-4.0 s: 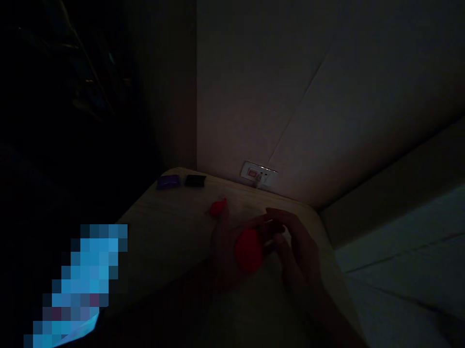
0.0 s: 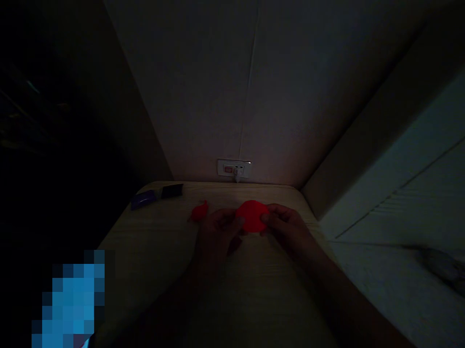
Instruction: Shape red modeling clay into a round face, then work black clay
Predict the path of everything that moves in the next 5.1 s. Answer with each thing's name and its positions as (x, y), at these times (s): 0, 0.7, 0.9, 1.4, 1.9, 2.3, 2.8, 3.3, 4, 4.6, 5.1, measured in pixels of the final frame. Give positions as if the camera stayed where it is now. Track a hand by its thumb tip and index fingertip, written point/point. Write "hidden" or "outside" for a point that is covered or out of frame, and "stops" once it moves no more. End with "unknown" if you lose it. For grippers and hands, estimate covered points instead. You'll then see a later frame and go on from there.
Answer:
flat red clay disc: (252, 217) (258, 210) (258, 208) (250, 216) (230, 217) (224, 226) (224, 226) hidden hidden hidden hidden
dark maroon clay packet: (234, 246) (234, 246) (234, 246) (234, 246) (234, 246) (234, 246) (229, 246) (232, 230) (234, 231) stops
left hand: (246, 216)/(243, 214) (234, 207)/(233, 210) (227, 203)/(226, 208) (216, 195)/(218, 195) (209, 199)/(211, 202) (208, 204)/(211, 206) (220, 214)/(223, 213) (245, 240)/(244, 220) (246, 238)/(244, 224) (246, 237)/(246, 227) (246, 237)/(247, 227)
right hand: (261, 217)/(260, 213) (265, 210)/(266, 212) (265, 209)/(267, 211) (257, 215)/(258, 215) (240, 214)/(242, 216) (238, 219)/(237, 213) (240, 253)/(226, 242) (254, 232)/(250, 217) (250, 233)/(249, 230) (248, 233)/(247, 236) (250, 231)/(248, 236)

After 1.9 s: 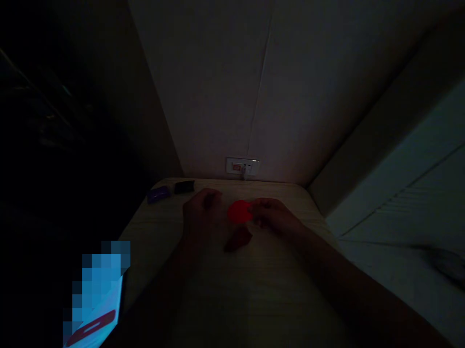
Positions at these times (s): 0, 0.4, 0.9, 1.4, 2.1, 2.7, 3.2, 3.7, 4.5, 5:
dark maroon clay packet: (238, 240) (238, 240) (239, 239) (241, 224) (243, 226) stops
left hand: (220, 195)/(221, 197) (219, 200)/(221, 201) (230, 209)/(233, 208) (254, 233)/(253, 215) (255, 231)/(253, 218) (255, 231)/(255, 221) (255, 230)/(256, 220) (255, 231)/(255, 220) (255, 232)/(255, 219) (251, 228)/(255, 220)
right hand: (249, 209)/(250, 211) (247, 214)/(245, 209) (249, 245)/(237, 234) (264, 225)/(260, 211) (258, 227)/(257, 224) (257, 226)/(255, 230) (258, 225)/(257, 229) (260, 227)/(257, 229) (260, 228)/(261, 231) (259, 224)/(258, 229)

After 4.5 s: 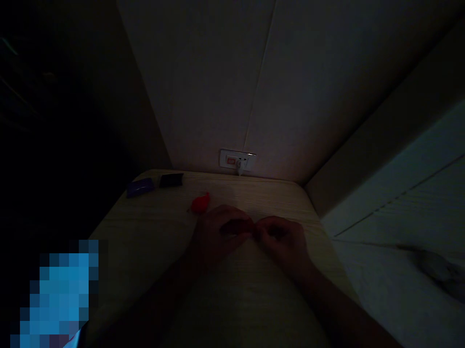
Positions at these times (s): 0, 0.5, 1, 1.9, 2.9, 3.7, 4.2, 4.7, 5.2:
dark maroon clay packet: (237, 227) (236, 227) (236, 226) (236, 229) (221, 215) (201, 205) (202, 205) (223, 221) (229, 226)
left hand: (249, 233)/(249, 219) (244, 228)/(249, 221) (245, 228)/(249, 220) (247, 231)/(250, 222) (231, 215)/(231, 204) (210, 203)/(209, 196) (213, 204)/(210, 195) (234, 223)/(234, 211) (238, 228)/(240, 214)
right hand: (254, 229)/(255, 232) (254, 225)/(252, 230) (251, 226)/(251, 229) (253, 229)/(256, 232) (264, 218)/(266, 220) (265, 213)/(266, 232) (254, 226)/(252, 231) (253, 222)/(250, 218) (251, 233)/(238, 225)

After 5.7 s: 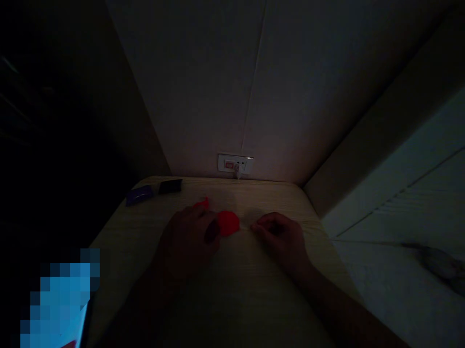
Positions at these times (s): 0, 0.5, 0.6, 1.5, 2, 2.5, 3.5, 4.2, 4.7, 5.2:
dark maroon clay packet: (211, 232) hidden hidden hidden (179, 236) stops
left hand: (213, 231)/(218, 226) (221, 223)/(218, 217) (223, 220)/(216, 215) (230, 214)/(227, 213) (229, 208)/(223, 207) (230, 210)/(226, 212) stops
right hand: (251, 225)/(257, 227) (256, 217)/(256, 238) (252, 221)/(257, 231) (256, 217)/(258, 233) (269, 218)/(260, 233) (272, 231)/(269, 229) (257, 225)/(253, 222) (259, 221)/(256, 225) (264, 217)/(267, 231) (261, 223)/(259, 216)

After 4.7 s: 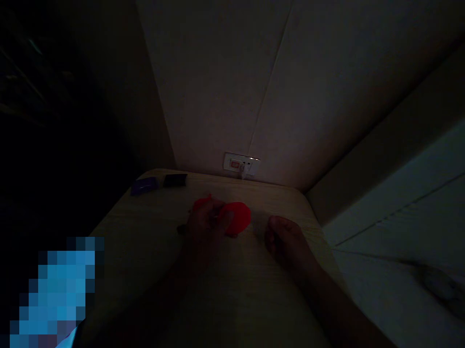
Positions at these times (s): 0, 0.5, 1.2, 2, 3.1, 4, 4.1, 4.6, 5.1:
flat red clay disc: (236, 217) (236, 218) (237, 220) (238, 220) (238, 221) (239, 223) (240, 222) (243, 223) (245, 226)
left hand: (236, 211)/(230, 210) (235, 211)/(231, 211) (236, 213)/(232, 213) (238, 213)/(234, 213) (238, 214)/(235, 215) (241, 216)/(236, 215) (241, 216)/(236, 215) (241, 220)/(240, 218) (246, 219)/(243, 219)
right hand: (267, 219)/(268, 233) (263, 225)/(262, 217) (263, 232)/(262, 224) (267, 238)/(262, 230) (271, 224)/(272, 243) (265, 235)/(271, 239) (267, 230)/(272, 240) (256, 239)/(254, 235) (252, 243)/(253, 238)

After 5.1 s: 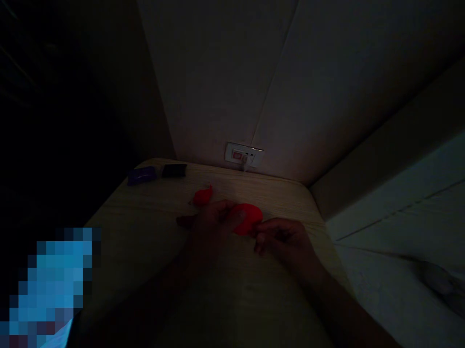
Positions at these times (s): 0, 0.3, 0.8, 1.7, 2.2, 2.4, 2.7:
tiny bit of dark clay: (255, 228) hidden hidden (263, 217) hidden hidden hidden
left hand: (249, 211)/(245, 212) (246, 207)/(244, 209) (247, 211)/(248, 213) (247, 210)/(246, 211) (251, 219)/(255, 218) (254, 224)/(259, 223) (252, 224)/(256, 223)
right hand: (255, 236)/(255, 231) (258, 234)/(260, 236) (259, 231)/(260, 231) (269, 218)/(269, 220) (262, 227)/(258, 220) (262, 229)/(260, 225) (262, 230)/(262, 227)

